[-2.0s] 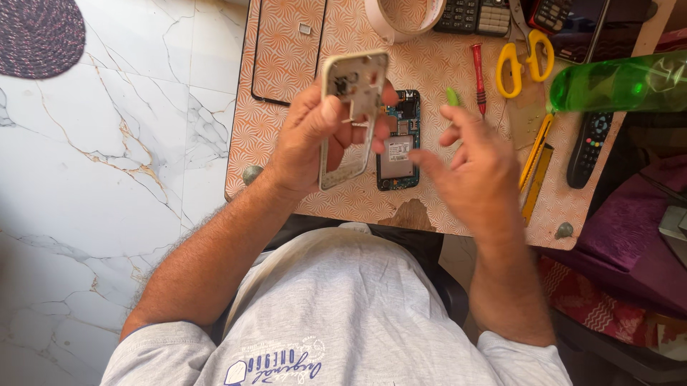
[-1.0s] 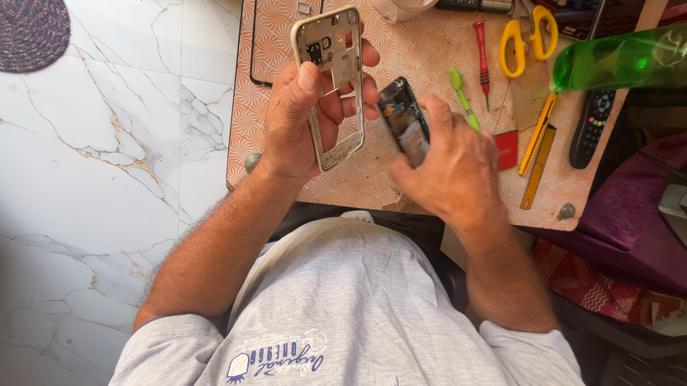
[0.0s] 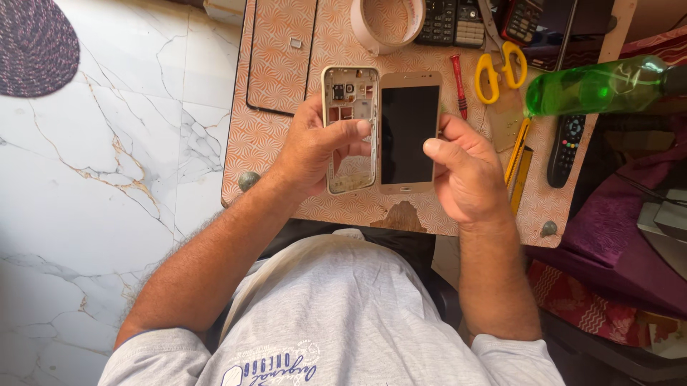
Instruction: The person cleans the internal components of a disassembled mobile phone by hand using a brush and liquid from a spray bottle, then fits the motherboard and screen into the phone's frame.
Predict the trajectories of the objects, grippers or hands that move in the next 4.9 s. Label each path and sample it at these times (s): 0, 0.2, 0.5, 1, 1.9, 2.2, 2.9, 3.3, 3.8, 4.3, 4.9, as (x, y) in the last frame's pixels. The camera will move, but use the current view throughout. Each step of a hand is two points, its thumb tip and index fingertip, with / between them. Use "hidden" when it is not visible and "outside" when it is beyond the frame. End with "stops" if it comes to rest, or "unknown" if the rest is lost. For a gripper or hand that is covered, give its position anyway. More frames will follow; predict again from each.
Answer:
cream plastic phone frame: (350, 130) (352, 133) (356, 132) (353, 129) (349, 130) (353, 135) (387, 82) (392, 82) (395, 84) (398, 85) (378, 91)
phone screen and motherboard assembly: (409, 133) (406, 136) (434, 126) (472, 134) (452, 127) (454, 128) (498, 93) (497, 94) (493, 100) (453, 116) (414, 101)
left hand: (364, 126)/(366, 100) (365, 126)/(371, 103) (359, 118)/(378, 96) (358, 116)/(377, 91) (318, 83)/(377, 84) (322, 78)/(391, 87) (344, 23)/(425, 35) (349, 27)/(422, 39) (347, 32)/(427, 44) (352, 42)/(416, 55) (358, 48)/(427, 66)
right hand: (435, 144)/(419, 127) (432, 146)/(415, 127) (455, 136)/(439, 110) (510, 138)/(433, 105) (500, 115)/(430, 103) (498, 123)/(434, 114) (543, 104)/(467, 86) (545, 108)/(468, 79) (532, 124)/(467, 101) (464, 122)/(488, 66) (416, 113)/(458, 62)

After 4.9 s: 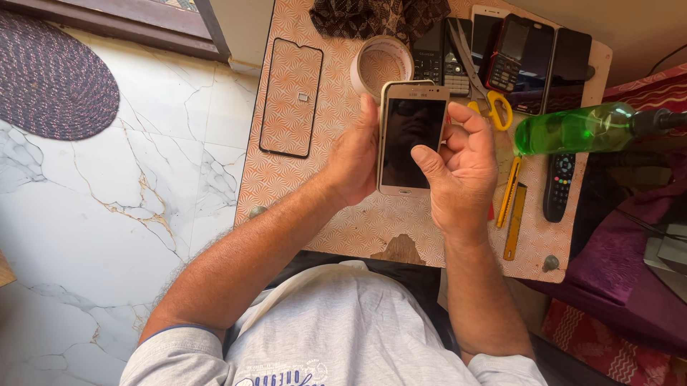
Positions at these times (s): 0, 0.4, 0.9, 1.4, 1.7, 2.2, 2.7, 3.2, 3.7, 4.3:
cream plastic phone frame: (382, 131) (385, 129) (384, 132) (382, 137) (381, 138) (384, 137) (385, 136) (405, 141) (389, 131) (391, 128)
phone screen and motherboard assembly: (411, 139) (413, 140) (412, 143) (410, 142) (410, 142) (411, 141) (413, 140) (471, 143) (474, 165) (481, 158)
left hand: (364, 96)/(425, 109) (373, 101)/(423, 115) (377, 102)/(426, 113) (374, 102)/(423, 114) (374, 103)/(423, 115) (374, 104)/(426, 112) (376, 104)/(426, 113) (375, 100)/(428, 112) (363, 88)/(413, 103) (362, 88)/(412, 104)
right hand: (414, 149)/(449, 107) (413, 147)/(448, 108) (407, 153)/(443, 117) (401, 155)/(441, 118) (401, 155)/(439, 118) (402, 153)/(440, 114) (401, 156)/(440, 116) (487, 135)/(490, 109) (521, 146)/(450, 122) (527, 143)/(456, 114)

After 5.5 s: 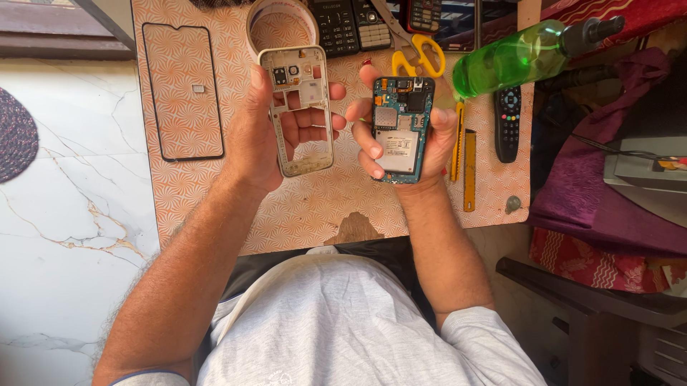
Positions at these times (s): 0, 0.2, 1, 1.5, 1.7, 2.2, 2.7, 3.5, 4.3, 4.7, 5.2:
cream plastic phone frame: (297, 110) (297, 110) (295, 113) (273, 145) stops
phone screen and motherboard assembly: (400, 130) (400, 130) (407, 133) (385, 175) (367, 201) (360, 207) (356, 205) (352, 200) (361, 202) (377, 181) (390, 172)
left hand: (248, 70)/(320, 71) (249, 69)/(320, 71) (292, 95)/(307, 93) (315, 140)/(296, 110) (349, 169)/(350, 150) (355, 183)/(360, 170) (355, 179)/(361, 161) (347, 187)/(354, 162) (353, 185)/(357, 161) (338, 161)/(338, 129) (321, 141)/(324, 116)
right hand: (441, 111)/(368, 75) (441, 111)/(366, 75) (442, 105)/(376, 67) (407, 165)/(361, 136) (383, 196)/(349, 168) (385, 194)/(343, 185) (385, 195)/(347, 182) (374, 214)/(342, 181) (381, 206)/(350, 184) (402, 167)/(357, 159) (424, 150)/(368, 146)

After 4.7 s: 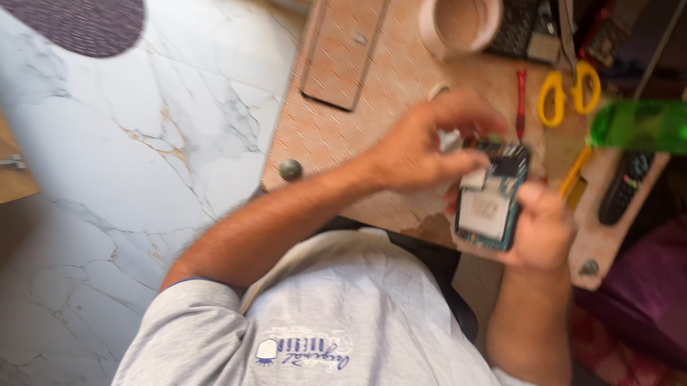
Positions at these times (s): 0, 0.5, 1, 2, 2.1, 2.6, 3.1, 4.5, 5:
phone screen and motherboard assembly: (491, 195) (510, 192) (498, 193) (505, 183) (505, 182) (498, 173) (496, 165) (495, 138) (497, 152)
left hand: (481, 161)/(501, 131) (470, 136)/(490, 113) (472, 140)/(492, 138) (476, 154)/(496, 130) (478, 153)/(497, 129) (471, 139)/(487, 117) (468, 131)/(485, 115) (473, 107)/(475, 94) (477, 123)/(484, 110)
right hand: (529, 192)/(476, 167) (559, 184)/(498, 158) (543, 183)/(480, 155) (550, 173)/(492, 153) (549, 171)/(492, 152) (538, 196)/(489, 143) (520, 211)/(499, 133) (523, 202)/(506, 161) (527, 194)/(517, 175)

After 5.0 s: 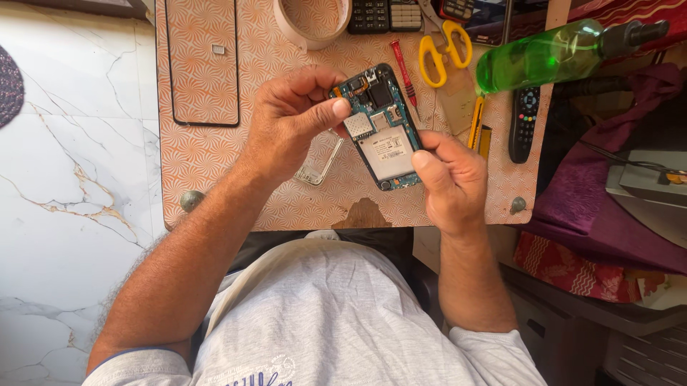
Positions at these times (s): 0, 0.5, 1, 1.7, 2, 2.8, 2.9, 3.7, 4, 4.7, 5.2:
phone screen and motherboard assembly: (379, 127) (379, 130) (370, 156) (366, 152) (366, 154) (396, 125) (398, 126) (356, 84) (357, 100) (364, 107) (364, 117)
green toothbrush: (405, 130) (405, 130) (405, 130) (405, 130) (405, 130) (405, 130) (405, 130) (405, 130) (405, 130) (405, 130) (472, 139)
left hand: (345, 106)/(351, 89) (346, 111)/(350, 93) (362, 136)/(370, 109) (365, 136)/(362, 121) (364, 141)/(356, 128) (351, 130)/(325, 80) (367, 128)/(330, 82) (376, 83)/(377, 30) (377, 100)/(378, 49) (381, 110)/(381, 64) (378, 119)/(389, 74)
right hand: (421, 158)/(408, 141) (414, 154)/(405, 147) (405, 162)/(397, 156) (393, 157)/(390, 153) (391, 165)/(377, 155) (447, 147)/(398, 105) (452, 148)/(400, 105) (442, 137)/(450, 123) (493, 128)/(501, 116) (424, 142)/(436, 128) (466, 144)/(471, 133)

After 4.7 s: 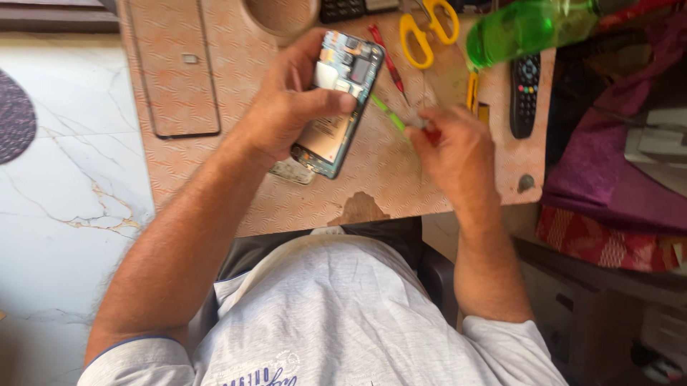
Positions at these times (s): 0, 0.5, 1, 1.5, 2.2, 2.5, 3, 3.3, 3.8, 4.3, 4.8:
phone screen and motherboard assembly: (337, 104) (335, 115) (336, 133) (330, 134) (327, 131) (328, 126) (328, 120) (333, 116) (328, 117) (313, 124) (243, 188)
green toothbrush: (396, 121) (460, 123) (432, 144) (420, 143) (424, 135) (434, 127) (397, 138) (394, 143) (405, 141) (423, 131) (348, 177)
left hand: (353, 105)/(351, 57) (347, 117)/(358, 67) (356, 139)/(375, 92) (351, 137)/(381, 101) (352, 147)/(378, 103) (345, 138)/(383, 95) (347, 135)/(383, 84) (355, 131)/(383, 84) (348, 135)/(383, 81) (341, 133)/(363, 79) (255, 172)/(272, 138)
right hand: (412, 131)/(423, 115) (452, 130)/(456, 117) (434, 140)/(425, 141) (426, 138)/(416, 140) (411, 142)/(407, 140) (414, 134)/(408, 137) (382, 146)/(368, 149) (386, 157)/(368, 158) (402, 148)/(388, 151) (406, 134)/(411, 130) (338, 176)/(328, 179)

